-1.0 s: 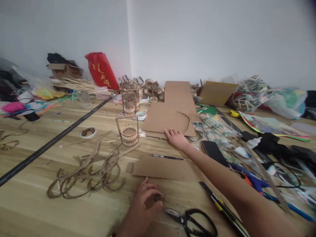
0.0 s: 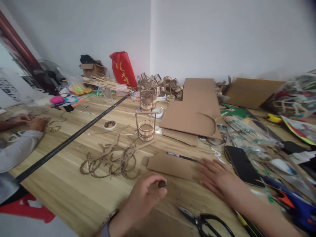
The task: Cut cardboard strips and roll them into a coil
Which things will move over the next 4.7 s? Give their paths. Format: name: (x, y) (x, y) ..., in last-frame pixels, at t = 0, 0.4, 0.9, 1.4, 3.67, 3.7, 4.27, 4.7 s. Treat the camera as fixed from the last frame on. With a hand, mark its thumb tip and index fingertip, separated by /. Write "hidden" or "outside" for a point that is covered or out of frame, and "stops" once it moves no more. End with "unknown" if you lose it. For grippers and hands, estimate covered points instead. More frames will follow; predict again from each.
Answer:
small rolled cardboard coil: (162, 184) (191, 235) (184, 212) (183, 215) (184, 217) stops
black-handled scissors: (202, 222) (188, 215) (185, 199) stops
left hand: (166, 191)/(167, 185) outside (187, 218)/(189, 212) (183, 216)/(184, 211) (184, 229)/(188, 220) (185, 229)/(188, 220) (185, 230)/(189, 223) (184, 230)/(190, 223)
right hand: (200, 178)/(193, 167) (194, 236)/(187, 208) (195, 207)/(186, 205) (232, 168)/(230, 166) (191, 132)/(193, 132) (191, 132)/(193, 132) unknown

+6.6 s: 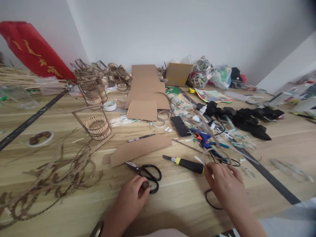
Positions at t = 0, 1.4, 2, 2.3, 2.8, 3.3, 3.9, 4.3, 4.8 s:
small rolled cardboard coil: (145, 186) (153, 191) (149, 189) (156, 196) (156, 193) (155, 192) stops
thin white tape roll: (211, 160) (175, 166) (154, 169) (144, 177) (145, 174) (145, 173) (144, 172) (143, 170) (148, 168)
left hand: (145, 188)/(149, 187) (156, 196)/(158, 188) (152, 194)/(153, 191) (160, 201)/(162, 195) (157, 196)/(157, 191) (154, 195)/(155, 190) (153, 194)/(154, 188) (155, 189)/(157, 184) (159, 192)/(161, 182)
right hand: (208, 167)/(207, 170) (168, 179)/(165, 179) (161, 179)/(159, 182) (156, 179)/(154, 183) (162, 173)/(160, 163) (162, 173)/(160, 176) (170, 163)/(170, 168) (167, 171)/(164, 170) (156, 175)/(158, 172)

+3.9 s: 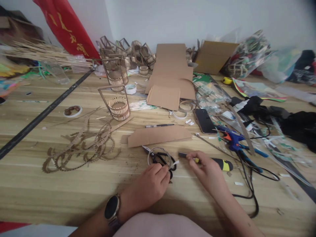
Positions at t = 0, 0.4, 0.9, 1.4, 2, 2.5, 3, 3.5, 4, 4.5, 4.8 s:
small rolled cardboard coil: (169, 178) (169, 176) (171, 178) (174, 184) (170, 180) (169, 179) (164, 166) (166, 166) (166, 167) (167, 168) (167, 170)
thin white tape roll: (160, 159) (161, 157) (167, 157) (167, 158) (162, 160) (160, 159) (155, 144) (156, 136) stops
short piece of white tape: hidden hidden hidden hidden hidden (173, 167) (202, 149) (179, 158) (177, 161) (175, 162) (173, 161)
left hand: (167, 181)/(168, 175) (171, 178)/(173, 173) (174, 181)/(178, 173) (178, 192)/(179, 184) (172, 184)/(172, 180) (171, 183)/(171, 179) (164, 169)/(166, 165) (170, 168)/(169, 163) (171, 170)/(170, 164) (171, 172)/(170, 165) (172, 174)/(170, 167)
right hand: (189, 157)/(188, 161) (185, 164)/(181, 162) (175, 165)/(176, 162) (177, 161)/(178, 162) (187, 160)/(188, 152) (179, 164)/(174, 160) (204, 145)/(211, 143) (179, 159)/(184, 147) (176, 162)/(183, 150) (174, 165)/(181, 151) (174, 166)/(181, 150)

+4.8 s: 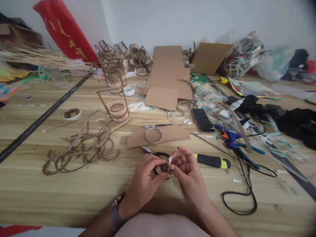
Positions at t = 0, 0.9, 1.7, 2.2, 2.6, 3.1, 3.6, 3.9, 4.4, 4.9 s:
small rolled cardboard coil: (165, 169) (166, 171) (170, 177) (169, 175) (169, 172) (171, 181) (170, 179) (167, 164) (164, 162) (162, 161)
short piece of white tape: (170, 160) (173, 163) (169, 165) (165, 164) (167, 168) (170, 173) (172, 177) (167, 162) (165, 159) (163, 157)
left hand: (170, 172)/(168, 165) (171, 176)/(169, 166) (172, 180)/(171, 180) (170, 180)/(172, 179) (171, 178)/(167, 173) (174, 180)/(162, 177) (173, 176)/(157, 173) (167, 162)/(167, 156) (165, 160)/(165, 157) (163, 158)/(160, 154)
right hand: (171, 164)/(178, 149) (173, 168)/(190, 150) (174, 174)/(179, 159) (171, 176)/(175, 159) (173, 175)/(171, 169) (177, 187)/(170, 197) (170, 179)/(173, 180) (174, 166)/(179, 161) (169, 164)/(167, 163) (168, 162)/(172, 156)

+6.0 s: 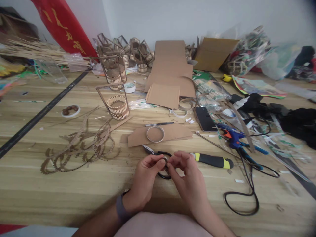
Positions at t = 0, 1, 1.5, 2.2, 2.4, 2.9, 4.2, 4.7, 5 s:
short piece of white tape: (165, 159) (166, 159) (164, 158) (165, 159) (165, 159) (167, 161) (191, 155) hidden hidden
right hand: (171, 163)/(174, 156) (172, 165)/(174, 162) (172, 164)/(173, 161) (171, 163)/(173, 164) (171, 163)/(175, 166) (177, 163)/(177, 164) (196, 155)/(190, 152) (174, 181)/(166, 182) (176, 183)/(169, 191)

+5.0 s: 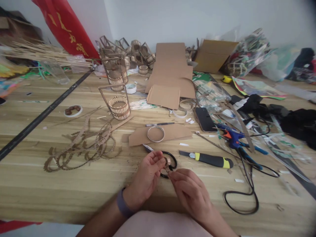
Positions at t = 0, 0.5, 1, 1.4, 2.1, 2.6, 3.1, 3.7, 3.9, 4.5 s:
small rolled cardboard coil: (166, 163) (168, 167) (171, 173) (170, 170) (153, 163) (143, 165) (169, 171) (167, 168) stops
long narrow cardboard strip: hidden hidden hidden hidden hidden (124, 148) (203, 167) (228, 198) (220, 175) (218, 170)
left hand: (168, 159)/(160, 154) (171, 164)/(161, 160) (177, 175)/(162, 168) (172, 168)/(166, 169) (149, 166)/(154, 164) (140, 168)/(143, 167) (175, 176)/(174, 171) (168, 170)/(170, 165) stops
right hand: (176, 181)/(169, 188) (179, 171)/(180, 180) (179, 172)/(184, 173) (172, 179)/(174, 160) (170, 166)/(172, 161) (171, 168)/(168, 161) (212, 182)/(207, 164) (176, 170)/(171, 168) stops

